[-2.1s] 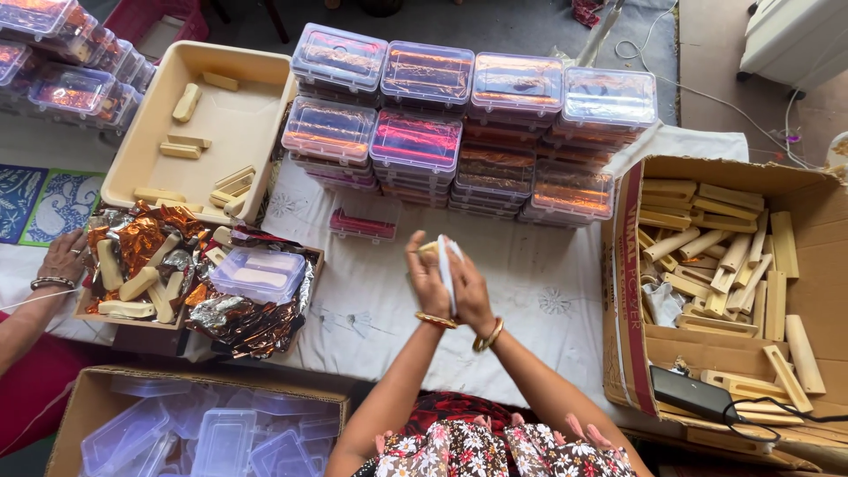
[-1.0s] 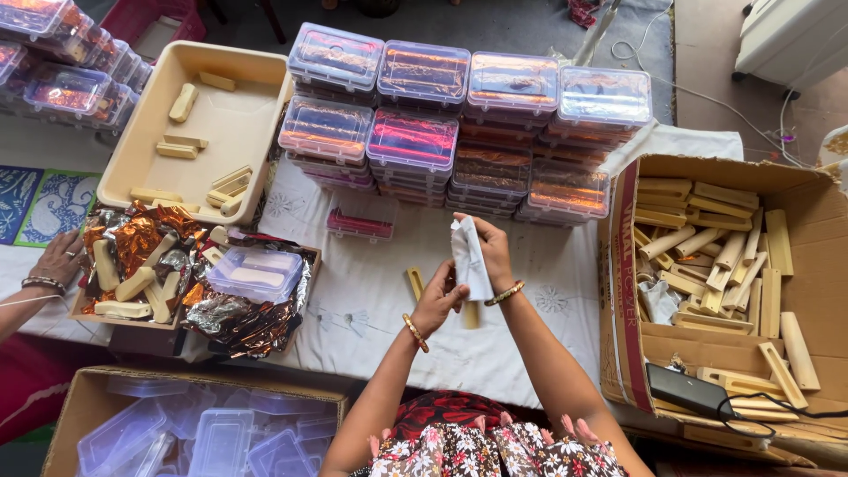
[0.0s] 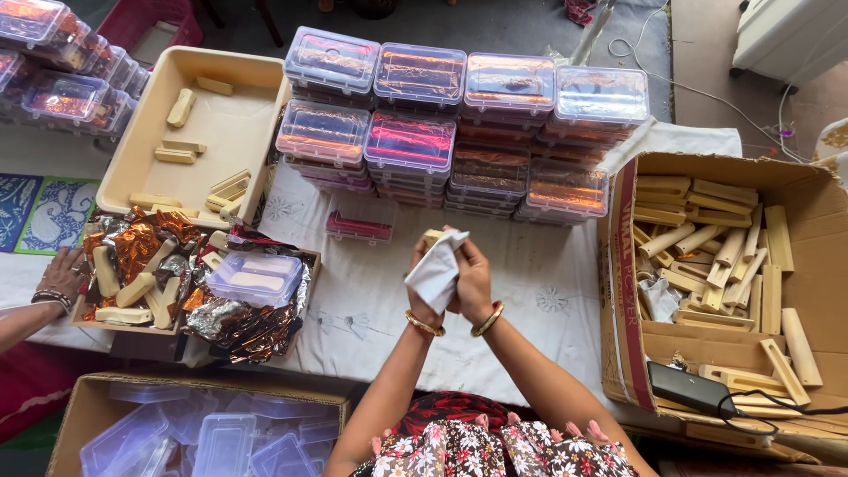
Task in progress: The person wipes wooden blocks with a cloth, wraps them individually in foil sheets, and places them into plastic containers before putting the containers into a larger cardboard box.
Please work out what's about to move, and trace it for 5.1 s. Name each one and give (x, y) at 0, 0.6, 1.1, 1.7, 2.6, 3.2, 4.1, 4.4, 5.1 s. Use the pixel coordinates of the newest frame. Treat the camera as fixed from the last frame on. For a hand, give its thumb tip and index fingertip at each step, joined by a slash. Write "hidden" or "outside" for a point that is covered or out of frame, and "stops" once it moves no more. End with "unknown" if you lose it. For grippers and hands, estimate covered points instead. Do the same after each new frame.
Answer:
white wiping cloth: (437, 270) (434, 301) (480, 293) (468, 264) (453, 266) (460, 240) (433, 267) (447, 249) (460, 268)
grooved wooden block: (433, 241) (421, 250) (501, 298) stops
grooved wooden block: hidden hidden (422, 288) (469, 292) (448, 248) (455, 286) (422, 268) (442, 276) (424, 272)
left hand: (429, 256)/(432, 235) (409, 247)/(413, 233) (434, 313)/(411, 274) (481, 297)/(470, 280) (447, 257)/(443, 240) (459, 259)/(462, 246) (409, 238)/(414, 220) (431, 244)/(437, 225) (392, 255)/(389, 249)
right hand: (455, 243)/(447, 226) (440, 295)/(440, 277) (497, 284)/(498, 266) (479, 252)/(482, 230) (455, 269)/(456, 246) (471, 238)/(483, 225) (440, 294)/(435, 285) (448, 264)/(444, 255) (473, 278)/(467, 269)

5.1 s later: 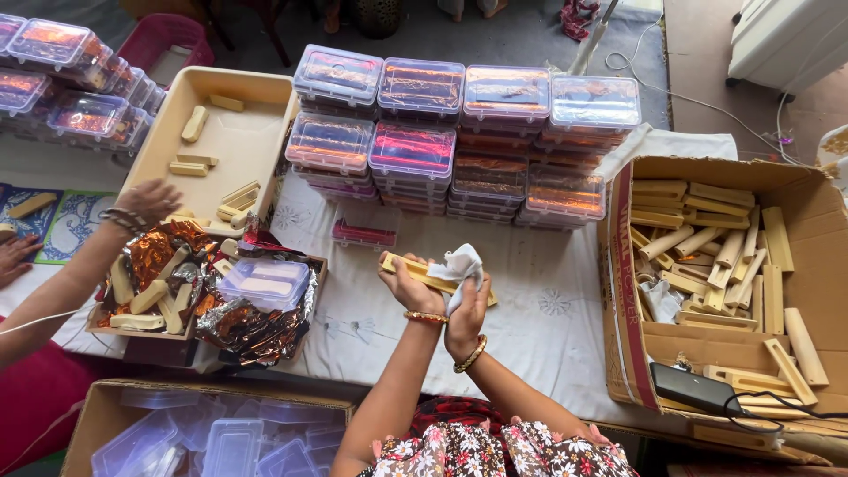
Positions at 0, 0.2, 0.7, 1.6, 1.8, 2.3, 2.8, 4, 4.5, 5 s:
white wiping cloth: (458, 269) (462, 256) (447, 240) (435, 272) (444, 253) (500, 228) (464, 246) (420, 281) stops
grooved wooden block: (489, 294) (489, 294) (489, 294) (489, 294) (489, 294) (489, 294) (489, 294) (489, 294) (466, 262) (461, 274)
grooved wooden block: (424, 274) (427, 272) (471, 313) (437, 289) (459, 310) (478, 296) (449, 255) (426, 288) (465, 264) (462, 275)
left hand: (393, 258)/(390, 253) (397, 254)/(396, 245) (444, 272)/(447, 257) (428, 256)/(425, 243) (437, 272)/(432, 253) (486, 287)/(483, 257) (462, 266)/(459, 245) (419, 281)/(419, 278) (458, 307)/(456, 299) (447, 314)/(447, 305)
right hand: (472, 278)/(465, 270) (479, 264)/(467, 253) (459, 246)/(454, 250) (448, 299)/(441, 281) (453, 272)/(445, 254) (507, 244)/(499, 233) (461, 270)/(455, 256) (451, 311)/(440, 280) (476, 289)/(477, 261) (482, 288)/(472, 264)

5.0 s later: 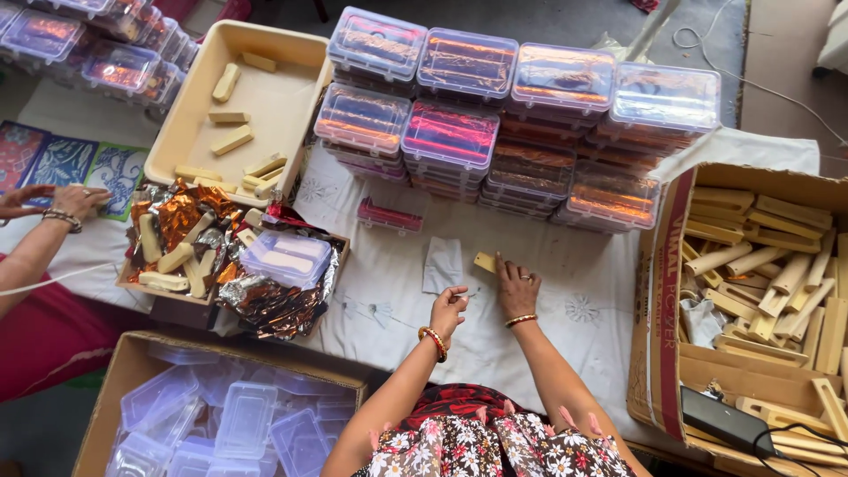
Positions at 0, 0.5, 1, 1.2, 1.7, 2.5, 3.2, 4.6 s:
grooved wooden block: (488, 266) (487, 268) (503, 268) (503, 268) (503, 268) (566, 276) (507, 257) (475, 299)
grooved wooden block: (488, 261) (488, 262) (505, 263) (505, 263) (505, 263) (572, 274) (513, 256) (476, 294)
copper and silver foil sheet: hidden hidden hidden hidden (274, 208) (503, 248) (489, 266) (495, 280)
left hand: (468, 299)/(467, 290) (409, 275)/(409, 266) (319, 206)/(303, 191) (303, 195)/(289, 190) (264, 188)/(254, 177) (498, 304)/(520, 301) (476, 282)/(488, 273) (435, 278)/(426, 251)
right hand: (507, 276)/(499, 251) (503, 285)/(501, 251) (512, 308)/(516, 274) (517, 311)/(522, 278) (510, 302)/(512, 271) (564, 296)/(584, 277) (507, 275)/(514, 259) (495, 310)/(487, 286)

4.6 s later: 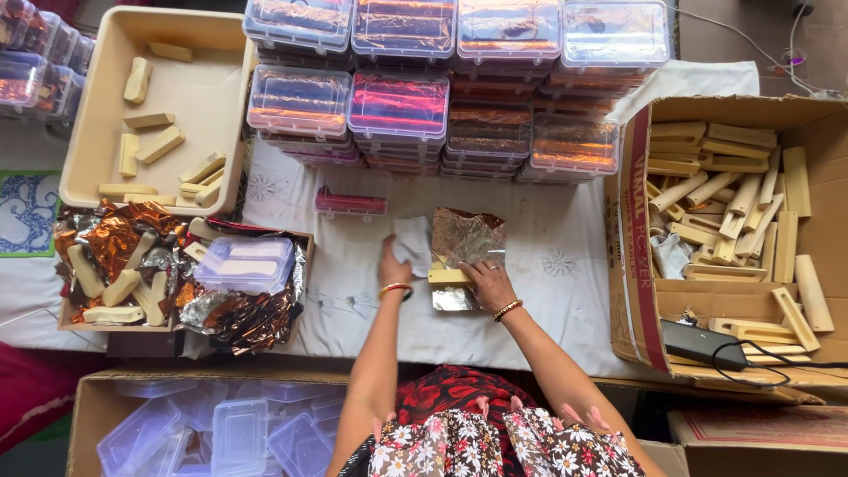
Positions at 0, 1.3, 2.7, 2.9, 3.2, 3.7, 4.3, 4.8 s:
white wiping cloth: (412, 244) (373, 259) stops
grooved wooden block: (450, 273) (466, 280) (466, 280) (466, 282) (466, 281) hidden hidden hidden
left hand: (406, 261)/(392, 235) (433, 291)/(440, 271) (435, 294)/(436, 288) (433, 292)/(435, 288) (435, 291)/(435, 287) (438, 290)/(434, 286) (432, 286)/(434, 282) (438, 298)/(438, 283)
right hand: (472, 285)/(460, 262) (494, 291)/(492, 274) (496, 292)/(496, 289) (495, 291)/(497, 287) (493, 288)/(497, 284) (492, 284)/(496, 281) (489, 285)/(495, 282) (491, 300)/(489, 282)

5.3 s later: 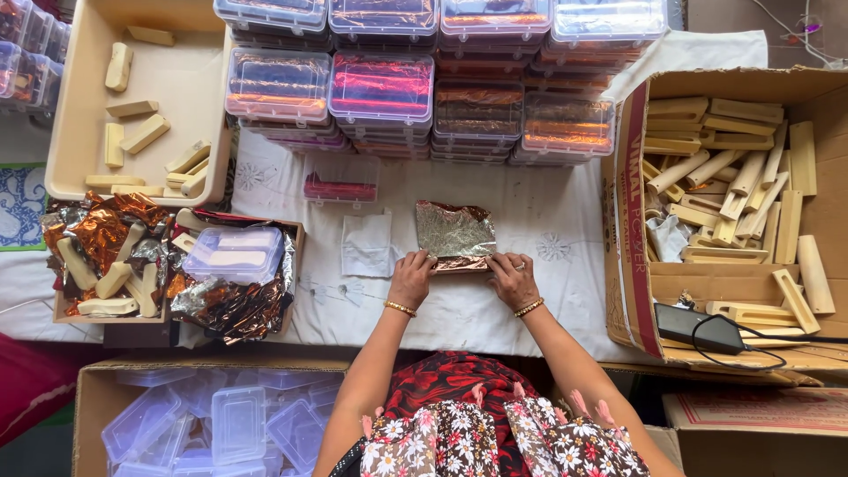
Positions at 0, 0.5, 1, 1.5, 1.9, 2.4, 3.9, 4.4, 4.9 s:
left hand: (435, 272)/(436, 258) (434, 258)/(434, 255) (447, 267)/(461, 254) (445, 267)/(461, 252) (445, 266)/(461, 252) (444, 266)/(460, 252) (443, 266)/(456, 249) (437, 258)/(451, 243) (448, 249)/(456, 236)
right hand: (490, 282)/(486, 257) (492, 262)/(488, 241) (482, 264)/(483, 240) (468, 239)/(465, 209) (471, 212)/(463, 202) (459, 203)/(453, 199) (482, 263)/(483, 237) (482, 252)/(482, 234) (485, 254)/(478, 238)

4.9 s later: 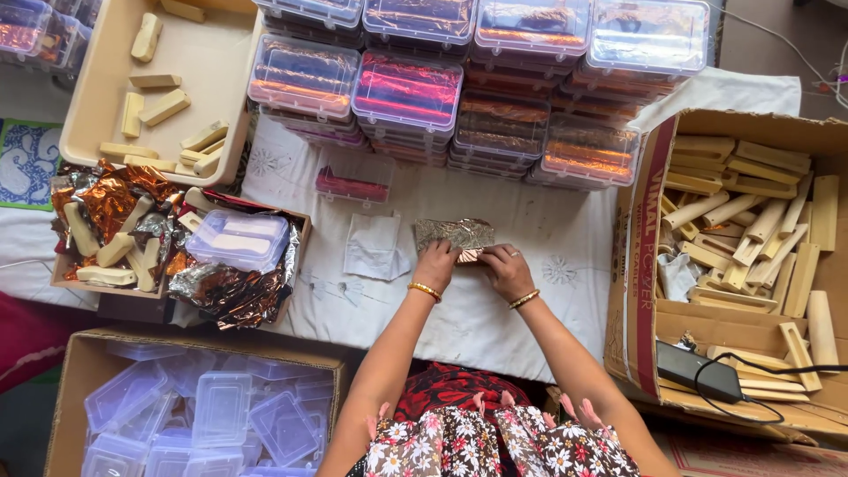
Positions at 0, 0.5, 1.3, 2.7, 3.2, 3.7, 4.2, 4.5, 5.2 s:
copper and silver foil sheet: (454, 241) (458, 243) (447, 244) (459, 248) (457, 255) (453, 268) (466, 312) (463, 277) (447, 226)
clear plastic container with pink foil roll: (354, 180) (354, 180) (354, 180) (354, 180) (354, 180) (361, 188) (449, 230) stops
left hand: (451, 260)/(460, 248) (452, 256)/(453, 246) (454, 261)/(461, 249) (443, 257)/(447, 247) (439, 257)/(441, 248) (354, 199)/(321, 173) (433, 256)/(410, 225) (422, 227)/(413, 210) (409, 222)/(407, 210)
right hand: (488, 269)/(482, 252) (488, 259)/(478, 243) (468, 231)/(465, 232) (479, 257)/(473, 251) (483, 257)/(479, 256) (490, 272)/(484, 269) (505, 313)/(497, 310) (496, 281)/(496, 282) (474, 226)/(472, 220)

